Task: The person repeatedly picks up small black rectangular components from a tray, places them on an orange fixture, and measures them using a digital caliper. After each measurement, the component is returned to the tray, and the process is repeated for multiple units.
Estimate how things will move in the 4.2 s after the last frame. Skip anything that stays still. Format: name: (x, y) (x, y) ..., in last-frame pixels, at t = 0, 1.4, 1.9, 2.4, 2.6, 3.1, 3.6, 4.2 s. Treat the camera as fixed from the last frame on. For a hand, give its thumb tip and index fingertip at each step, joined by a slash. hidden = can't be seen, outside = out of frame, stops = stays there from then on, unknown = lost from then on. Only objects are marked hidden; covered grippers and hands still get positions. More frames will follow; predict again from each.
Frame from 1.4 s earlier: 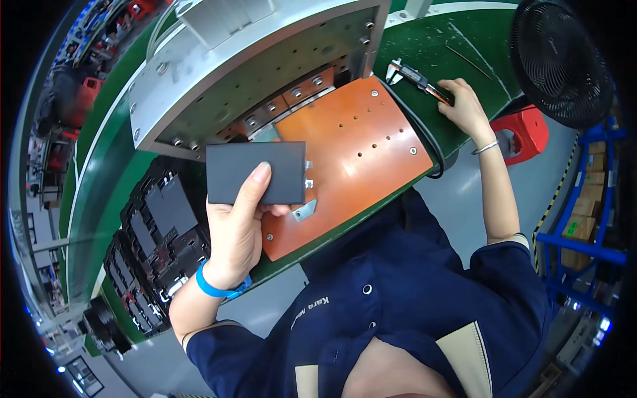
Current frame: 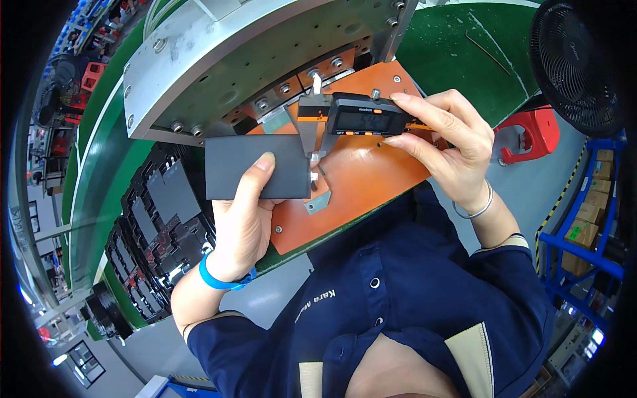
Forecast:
black rectangular battery cell: (257, 167) (256, 164) (255, 162) (255, 163) (256, 163) (255, 165) (255, 164) (146, 271)
digital caliper: (364, 115) (366, 130) (364, 134) (369, 122) (368, 117) (371, 111) (374, 105) (455, 64)
left hand: (263, 156)/(278, 142) (255, 150)/(270, 139) (255, 149)/(269, 137) (261, 149)/(273, 136) (265, 150)/(276, 136) (262, 151)/(275, 137) (261, 151)/(281, 136) (152, 273)/(142, 264)
right hand: (393, 141)/(394, 95) (391, 150)/(396, 108) (393, 153)/(396, 111) (396, 145)/(400, 102) (396, 140)/(400, 96) unknown

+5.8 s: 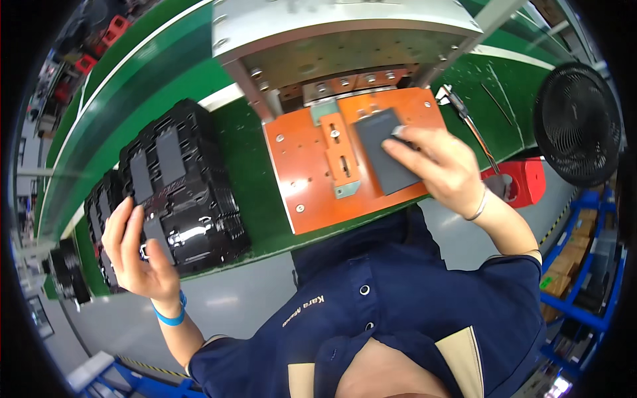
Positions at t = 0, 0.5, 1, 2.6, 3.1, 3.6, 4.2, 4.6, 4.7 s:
black rectangular battery cell: (388, 151) (379, 157) (377, 154) (376, 156) (367, 130) (366, 135) (369, 136) (365, 127) (367, 127)
left hand: (153, 232)/(140, 204) (365, 239)/(381, 175) (365, 238)/(381, 180) (359, 236)/(377, 180) (367, 235)/(370, 167) (364, 233)/(369, 176) (362, 227)/(369, 177) (357, 220)/(367, 169) (359, 217)/(367, 167)
right hand: (417, 164)/(394, 142) (384, 133)/(371, 121) (389, 130)/(382, 114) (388, 140)/(374, 118) (388, 179)/(388, 146) (387, 186)/(385, 149) (386, 181)/(384, 147) (386, 177)/(378, 144) (386, 175)/(378, 143)

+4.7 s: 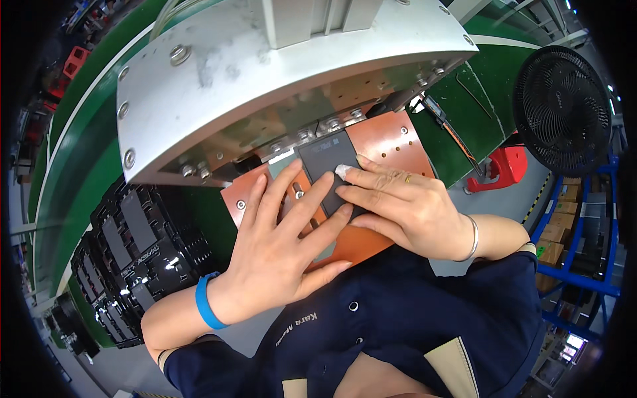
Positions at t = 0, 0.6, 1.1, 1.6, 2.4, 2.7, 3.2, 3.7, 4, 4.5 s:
black rectangular battery cell: (334, 171) (340, 177) (373, 202) (282, 207) (266, 213) stops
digital caliper: (438, 113) (438, 113) (438, 113) (438, 113) (408, 147) (377, 161) stops
left hand: (339, 265)/(341, 214) (343, 262)/(347, 211) (306, 239)/(358, 266) (302, 204)/(309, 193) (284, 207)/(297, 189) (283, 208)/(293, 187) (283, 208)/(290, 186) (280, 206)/(287, 182) stops
right hand: (362, 220)/(349, 189) (378, 151)/(371, 126) (395, 210)/(391, 152) (454, 127)/(456, 104) (425, 175)/(442, 133) (398, 189)/(410, 147) stops

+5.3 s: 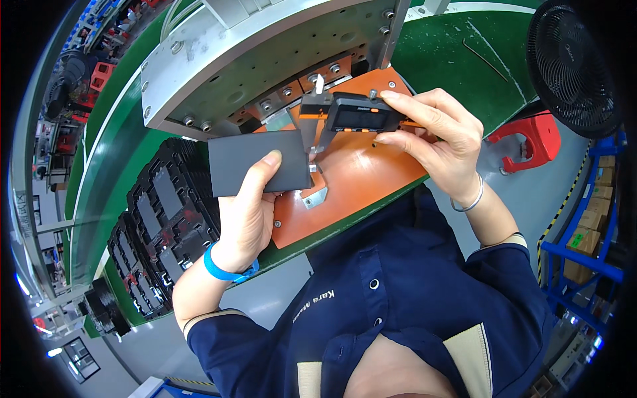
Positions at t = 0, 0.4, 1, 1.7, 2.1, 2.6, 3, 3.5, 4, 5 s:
black rectangular battery cell: (259, 163) (260, 163) (260, 163) (259, 162) (258, 162) (260, 163) (259, 163) (260, 163) (214, 193) (209, 245)
digital caliper: (362, 113) (362, 125) (361, 125) (361, 127) (363, 120) (367, 112) (365, 113) (365, 113) (458, 64) (448, 69)
left hand: (271, 154)/(283, 137) (268, 152)/(276, 138) (269, 150)/(276, 139) (266, 148)/(273, 140) (263, 149)/(272, 141) (273, 154)/(285, 141) (272, 154)/(287, 141) (274, 152)/(286, 136) (210, 195)/(207, 190) (163, 270)/(155, 270)

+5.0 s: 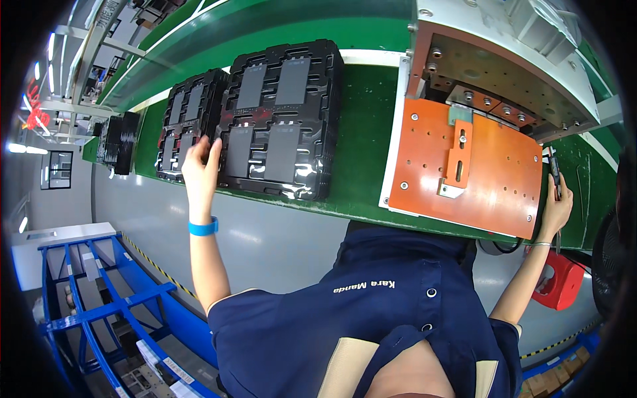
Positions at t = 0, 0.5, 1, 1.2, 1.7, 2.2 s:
black rectangular battery cell: (238, 151) (223, 142) (167, 143) (154, 162) (164, 156) (164, 156)
black rectangular battery cell: (283, 152) (255, 145) (201, 135) (184, 159) (182, 158) (179, 158)
black plastic tray: (273, 115) (255, 108) (193, 108) (174, 132) (180, 130) (180, 130)
left hand: (221, 142)/(211, 137) (196, 139)/(195, 132) (146, 144)/(146, 136) (144, 155)/(144, 149) (213, 132)/(197, 113) (229, 93)/(209, 83)
right hand: (551, 179)/(561, 173) (546, 175)/(557, 172) (548, 179)/(555, 173) (551, 178)/(560, 171) (552, 178)/(561, 171) (546, 156)/(552, 146)

